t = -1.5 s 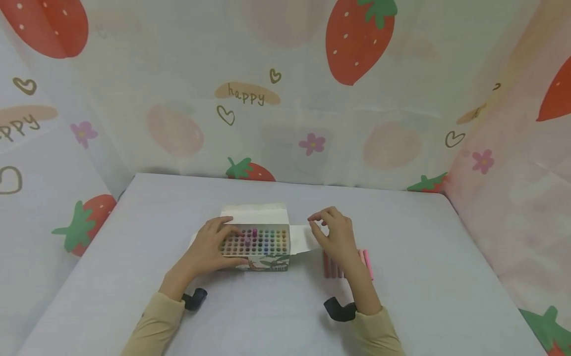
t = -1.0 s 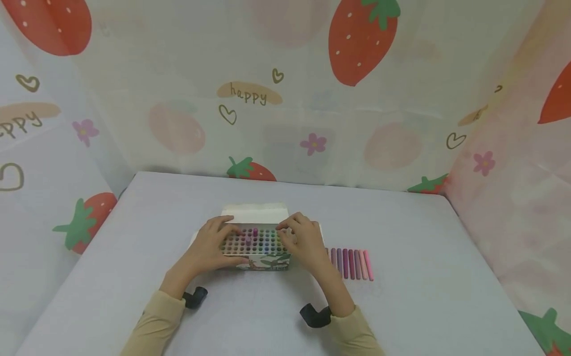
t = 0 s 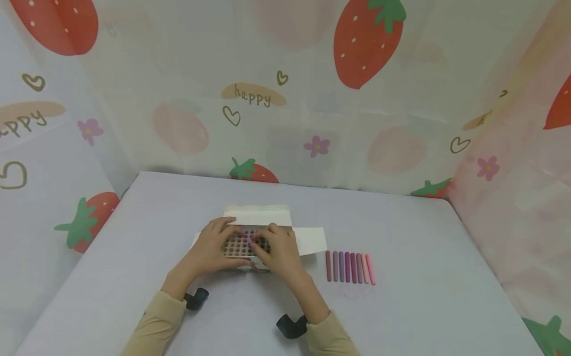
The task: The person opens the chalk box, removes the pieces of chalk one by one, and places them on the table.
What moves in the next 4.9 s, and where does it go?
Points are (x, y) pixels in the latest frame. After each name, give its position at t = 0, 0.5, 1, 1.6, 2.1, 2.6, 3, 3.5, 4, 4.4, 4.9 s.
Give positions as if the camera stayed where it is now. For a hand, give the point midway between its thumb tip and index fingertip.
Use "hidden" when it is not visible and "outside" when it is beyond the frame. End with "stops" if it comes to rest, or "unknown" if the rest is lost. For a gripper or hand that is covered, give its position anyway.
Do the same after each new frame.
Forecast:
grayish purple chalk stick: (251, 243) (251, 243) (251, 242) (252, 241) (258, 237) (268, 233) (288, 225) (317, 227) (341, 231) (358, 237) (376, 248)
right hand: (252, 239) (251, 238) (251, 234) (252, 232) (260, 225) (271, 221) (290, 215) (317, 217) (341, 221) (358, 224) (372, 234)

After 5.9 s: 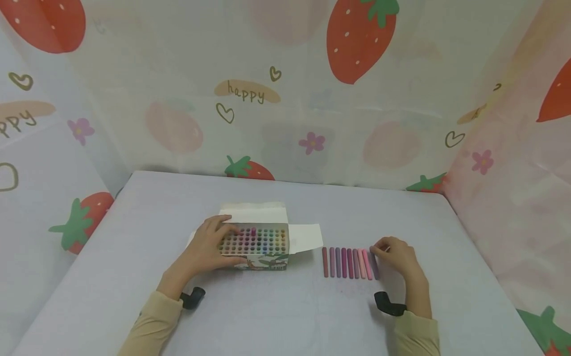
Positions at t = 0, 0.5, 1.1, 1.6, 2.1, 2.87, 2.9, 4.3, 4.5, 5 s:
right hand: (364, 244) (364, 246) (363, 245) (365, 245) (364, 234) (323, 221) (321, 220) (254, 228) stops

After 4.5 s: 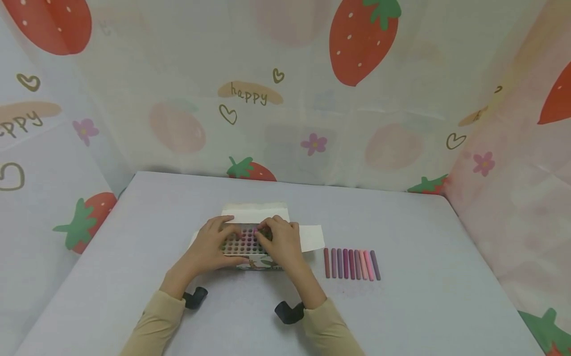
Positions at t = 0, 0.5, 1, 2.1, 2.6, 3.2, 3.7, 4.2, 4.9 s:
magenta purple chalk stick: (255, 232) (256, 232) (257, 228) (283, 217) (306, 217) (327, 222) (346, 229) (361, 237) (383, 258)
right hand: (256, 228) (255, 228) (256, 222) (286, 208) (308, 208) (329, 214) (346, 219) (360, 225) (377, 242)

